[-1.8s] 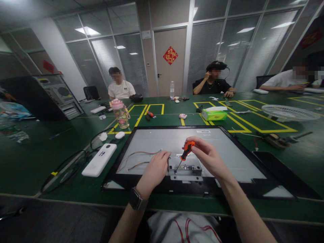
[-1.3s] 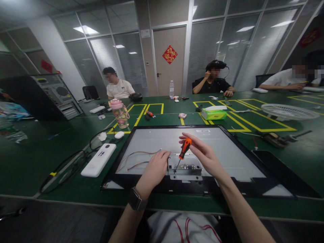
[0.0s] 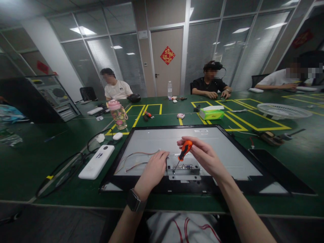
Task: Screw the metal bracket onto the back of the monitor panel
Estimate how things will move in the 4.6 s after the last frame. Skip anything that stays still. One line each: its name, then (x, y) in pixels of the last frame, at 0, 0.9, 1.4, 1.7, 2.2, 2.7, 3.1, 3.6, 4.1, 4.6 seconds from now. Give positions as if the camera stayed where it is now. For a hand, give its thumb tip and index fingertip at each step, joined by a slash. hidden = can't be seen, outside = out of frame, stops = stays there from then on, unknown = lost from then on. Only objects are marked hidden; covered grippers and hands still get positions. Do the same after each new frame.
right hand: (190, 146)/(183, 139) (189, 145)/(184, 139) (191, 144)/(184, 138) (188, 147)/(184, 142) (187, 150)/(185, 145) (189, 148)/(184, 142) (189, 148)/(184, 142) (189, 145)/(182, 136) (190, 145)/(184, 137) (189, 146)/(184, 140)

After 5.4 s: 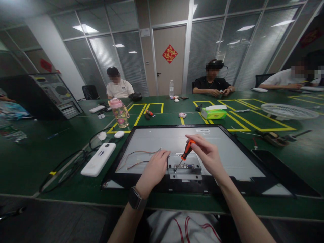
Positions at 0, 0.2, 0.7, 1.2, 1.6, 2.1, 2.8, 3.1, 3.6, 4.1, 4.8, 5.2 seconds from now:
right hand: (191, 144)/(185, 136) (191, 143)/(185, 134) (191, 144)/(185, 137) (190, 147)/(190, 147) (193, 144)/(187, 144) (192, 144)/(186, 139) (192, 145)/(187, 141) (191, 146)/(185, 141) (194, 150)/(189, 142) (197, 148)/(189, 138) (195, 149)/(191, 138) (197, 147)/(192, 135)

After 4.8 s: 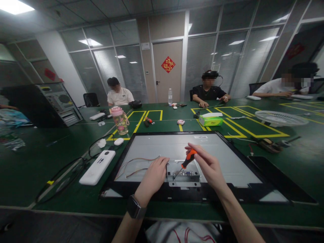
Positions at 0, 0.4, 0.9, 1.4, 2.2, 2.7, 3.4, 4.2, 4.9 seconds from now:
right hand: (193, 155)/(188, 145) (194, 153)/(189, 141) (193, 154)/(188, 142) (192, 155)/(188, 146) (193, 154)/(187, 145) (194, 155)/(188, 151) (195, 157)/(189, 155) (194, 159)/(188, 157) (192, 156)/(187, 147)

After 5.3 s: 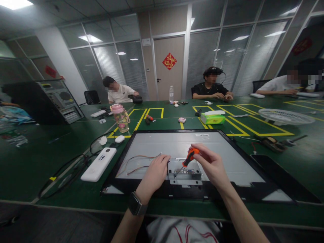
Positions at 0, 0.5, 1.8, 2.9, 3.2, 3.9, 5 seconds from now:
right hand: (194, 154)/(190, 145) (194, 153)/(189, 146) (198, 152)/(192, 148) (197, 157)/(193, 153) (197, 155)/(190, 149) (194, 155)/(191, 148) (196, 154)/(189, 146)

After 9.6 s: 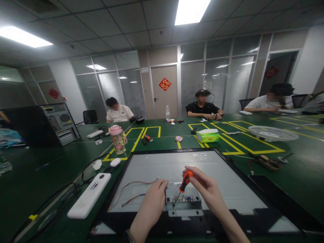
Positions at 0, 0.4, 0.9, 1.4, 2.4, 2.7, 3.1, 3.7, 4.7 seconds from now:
orange and black screwdriver: (183, 185) (184, 185) (185, 189) (184, 184) (184, 187) (184, 185) (184, 183) (184, 184) (200, 182)
right hand: (190, 177)/(184, 169) (192, 176)/(184, 172) (192, 180)/(187, 178) (191, 175)/(185, 167) (192, 179)/(185, 172) (192, 176)/(184, 166) (190, 177)/(183, 164) (189, 177)/(183, 165) (200, 173)/(198, 163)

